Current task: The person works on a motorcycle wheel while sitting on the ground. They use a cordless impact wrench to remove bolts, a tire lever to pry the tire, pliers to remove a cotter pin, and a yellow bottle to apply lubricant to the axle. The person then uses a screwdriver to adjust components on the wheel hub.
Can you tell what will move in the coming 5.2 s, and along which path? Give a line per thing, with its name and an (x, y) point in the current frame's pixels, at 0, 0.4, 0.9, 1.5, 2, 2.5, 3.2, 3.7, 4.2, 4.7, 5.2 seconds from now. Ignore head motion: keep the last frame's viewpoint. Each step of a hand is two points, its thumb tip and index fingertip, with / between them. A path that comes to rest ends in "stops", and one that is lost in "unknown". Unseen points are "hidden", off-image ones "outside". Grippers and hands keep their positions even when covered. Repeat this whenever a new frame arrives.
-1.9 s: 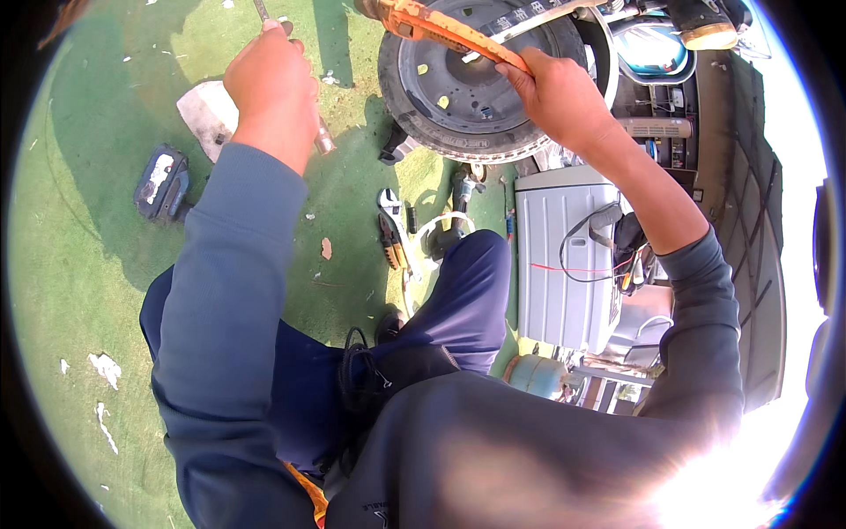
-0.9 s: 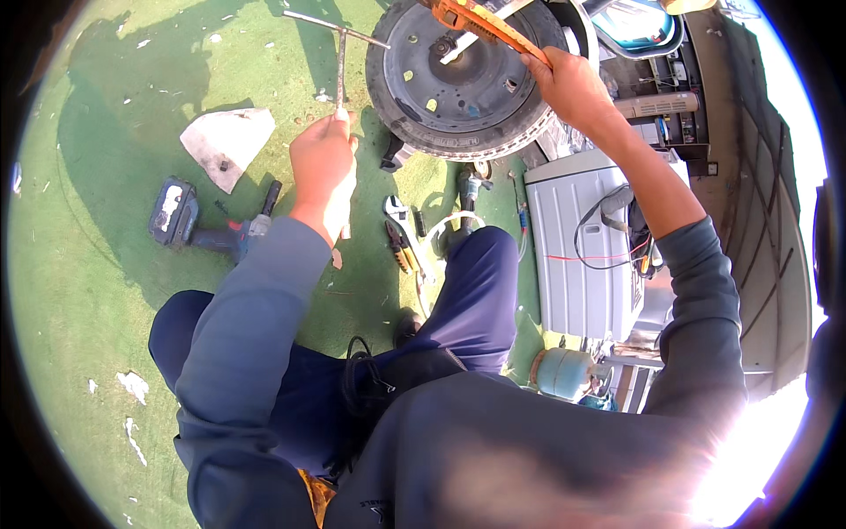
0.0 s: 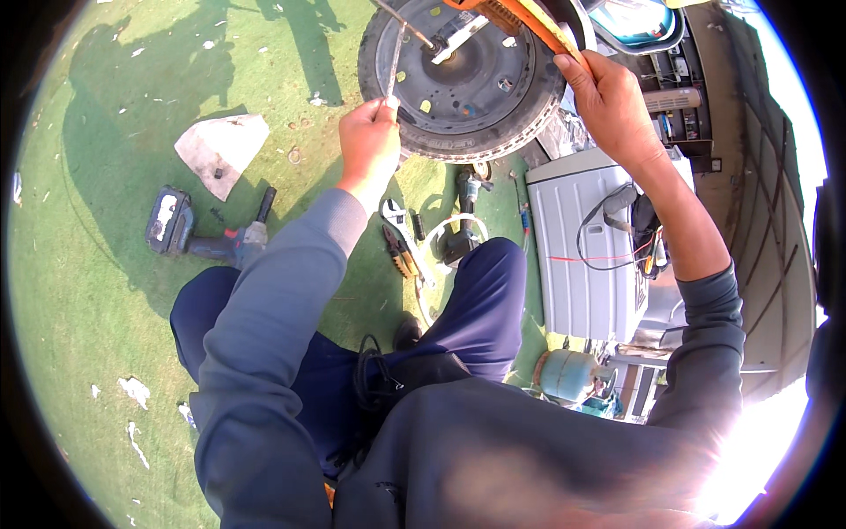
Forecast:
orange pipe wrench: (529, 13) (526, 4) outside outside outside outside outside outside outside outside outside
metal T-handle socket wrench: (391, 90) (393, 91) (402, 95) (407, 96) (390, 93) (396, 98) (403, 99) (407, 100) (396, 100) (408, 100) (410, 106)
left hand: (395, 100)/(402, 104) (400, 102)/(406, 105) (402, 108)/(407, 120) (409, 107)/(414, 113) (394, 107)/(400, 115) (398, 111)/(403, 120) (405, 112)/(410, 115) (410, 113)/(412, 112) (401, 115)/(403, 117) (408, 113)/(413, 111) (411, 119)/(415, 116)
right hand: (558, 60)/(578, 83) (552, 41)/(577, 64) outside/(560, 13) outside outside outside/(547, 2) outside outside/(540, 1) outside outside (516, 34)/(531, 43)

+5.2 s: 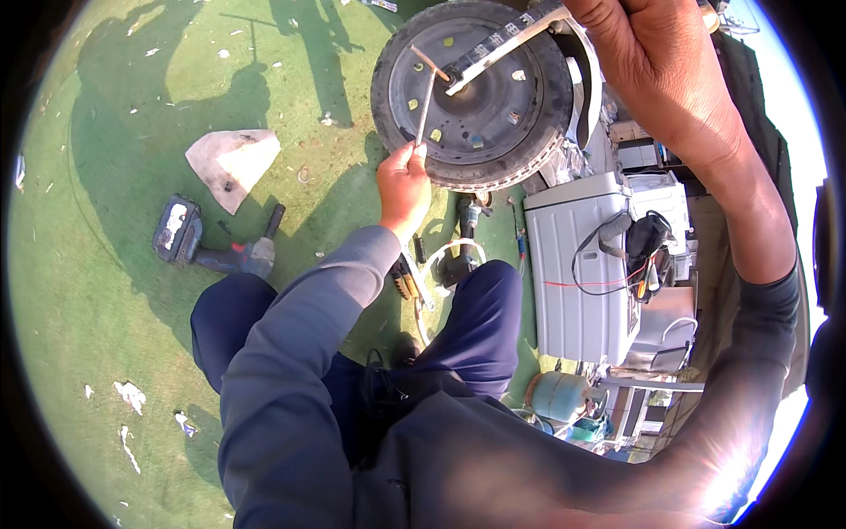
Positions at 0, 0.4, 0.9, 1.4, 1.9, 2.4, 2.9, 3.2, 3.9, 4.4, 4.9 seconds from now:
orange pipe wrench: (466, 26) (451, 47) (487, 62) outside (368, 5) (480, 68) (484, 56) (471, 27) (317, 11) (368, 10) outside
right hand: (533, 78)/(544, 85) (517, 75)/(536, 70) (542, 82)/(565, 82) (546, 111)/(570, 108) (540, 42)/(551, 45) (533, 80)/(548, 76) (533, 75)/(553, 77) (536, 60)/(555, 56) (537, 89)/(551, 95) (523, 79)/(550, 80) (514, 87)/(521, 74)

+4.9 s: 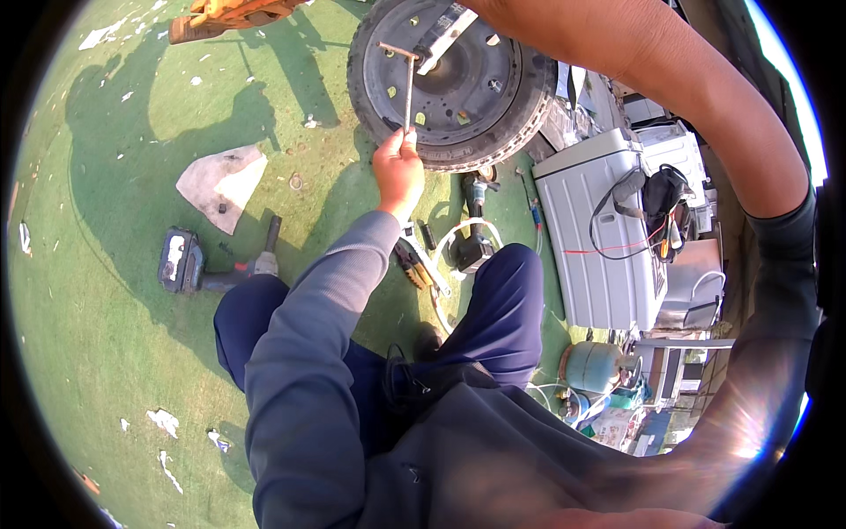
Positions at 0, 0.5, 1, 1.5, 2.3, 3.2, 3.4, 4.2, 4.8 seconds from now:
orange pipe wrench: (264, 9) (454, 36) (477, 244) (427, 256) (531, 213) (531, 213) (531, 213) (445, 234) (408, 255)
metal T-handle socket wrench: (407, 123) (412, 122) (375, 114) (307, 210) (340, 234) stops
motorcycle front wheel with fork and fender: (452, 73) (452, 73) (452, 73) (452, 73) (452, 97) (442, 90) (426, 83) (370, 47) (355, 65)
left hand: (410, 136)/(413, 134) (415, 135)/(422, 131) (383, 123)/(385, 143) (306, 204)/(313, 223) (406, 127)/(385, 126) (461, 113)/(427, 80) (471, 125)/(436, 71) (374, 52)/(334, 22) (397, 57)/(359, 19)
right hand: (486, 54)/(493, 38) (532, 100)/(553, 93) (494, 261)/(505, 258) (433, 271)/(431, 269) (468, 177)/(485, 141) (449, 154)/(491, 132) (437, 174)/(479, 126) (405, 250)/(404, 239) (410, 275)/(414, 265)

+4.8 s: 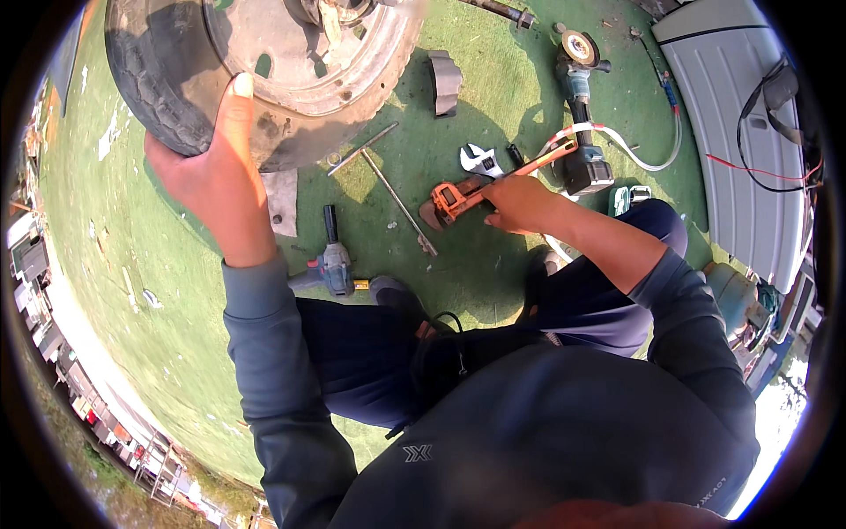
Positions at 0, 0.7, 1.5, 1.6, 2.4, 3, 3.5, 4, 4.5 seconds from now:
orange pipe wrench: (492, 188) (558, 149) (493, 195) (493, 197) (487, 202) (490, 210) (473, 254) stops
motorcycle front wheel with fork and fender: (271, 53) outside outside outside (306, 28) (306, 13) (280, 35) (293, 24) (311, 24)
yellow-handled pliers: (507, 213) (507, 213) (507, 213) (507, 213) hidden hidden (497, 200) (497, 195) (465, 46)
left hand: (242, 74)/(175, 82) (432, 115)/(269, 76) (391, 100)/(245, 38) (369, 90)/(232, 29) (339, 93)/(220, 44) (297, 85)/(190, 51) (252, 93)/(191, 55) (283, 101)/(175, 72) (308, 92)/(199, 46)
right hand: (492, 220)/(497, 202) (506, 187)/(507, 170) (508, 210)/(513, 199) (507, 208)/(514, 195) (501, 212)/(504, 202) (507, 221)/(510, 213) (501, 229)/(510, 211) (501, 214)/(510, 202) (465, 74)/(457, 65)

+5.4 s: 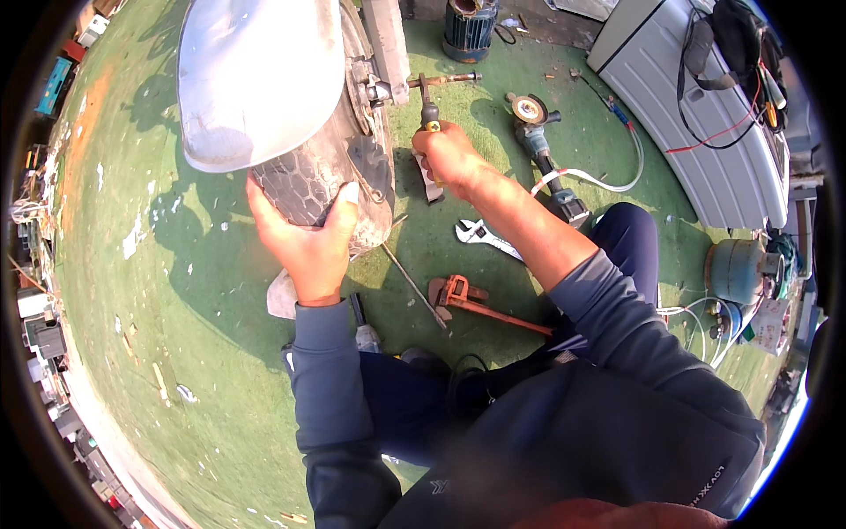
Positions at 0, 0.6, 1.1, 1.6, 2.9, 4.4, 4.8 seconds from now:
motorcycle front wheel with fork and fender: (328, 145) (328, 149) (308, 142) (309, 138) (307, 147) (303, 150) (322, 143)
yellow-handled pliers: (430, 119) (435, 114) (436, 133) (433, 135) (453, 129) (428, 128) (408, 134)
long rusty axle bolt: (446, 79) (442, 83) (438, 98) (438, 93) (446, 90) (435, 94) (437, 85)
left hand: (344, 184)/(266, 152) (337, 176)/(257, 152) (295, 180)/(242, 152) (303, 192)/(241, 161) (287, 171)/(248, 147) (313, 186)/(246, 155) (346, 175)/(275, 147)
right hand: (418, 140)/(420, 147) (418, 126)/(432, 130) (435, 160)/(444, 159) (426, 154)/(436, 135) (454, 149)/(458, 135) (419, 154)/(435, 151) (394, 156)/(409, 147)

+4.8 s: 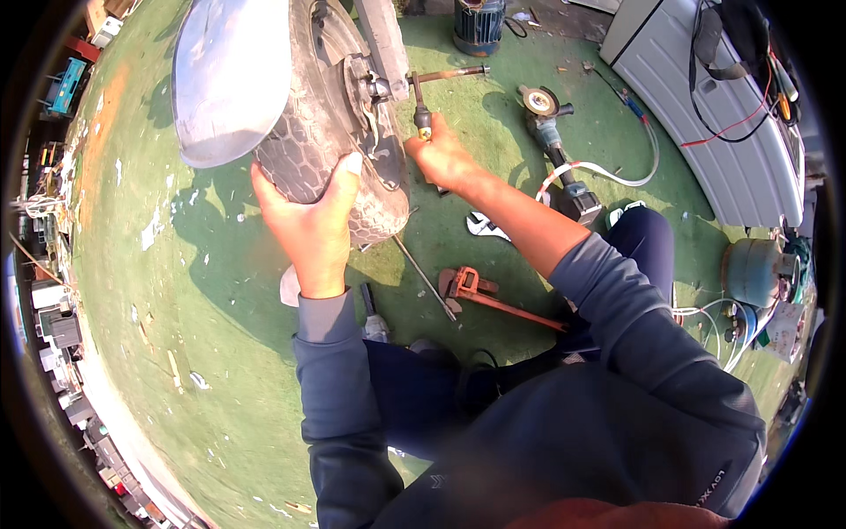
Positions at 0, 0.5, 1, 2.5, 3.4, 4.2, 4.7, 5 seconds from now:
motorcycle front wheel with fork and fender: (330, 126) (356, 115) (333, 138) (326, 148) (312, 155) (316, 156) (315, 136) (321, 140)
yellow-handled pliers: (423, 122) (418, 116) (430, 106) (469, 100) (442, 115) (452, 109) (432, 118) (432, 109)
long rusty axle bolt: (449, 74) (449, 68) (450, 72) (467, 63) (453, 75) (455, 77) (464, 73) (457, 74)
left hand: (353, 155)/(287, 130) (373, 138)/(297, 111) (353, 148)/(286, 125) (350, 136)/(297, 108) (329, 150)/(281, 125) (335, 144)/(282, 120) (334, 144)/(276, 118) (344, 142)/(278, 122)
right hand: (408, 143)/(424, 135) (404, 135)/(407, 126) (423, 130)/(430, 134) (471, 125)/(463, 122) (436, 144)/(435, 135) (444, 118)/(453, 123) (427, 141)/(428, 119) (419, 125)/(428, 129)

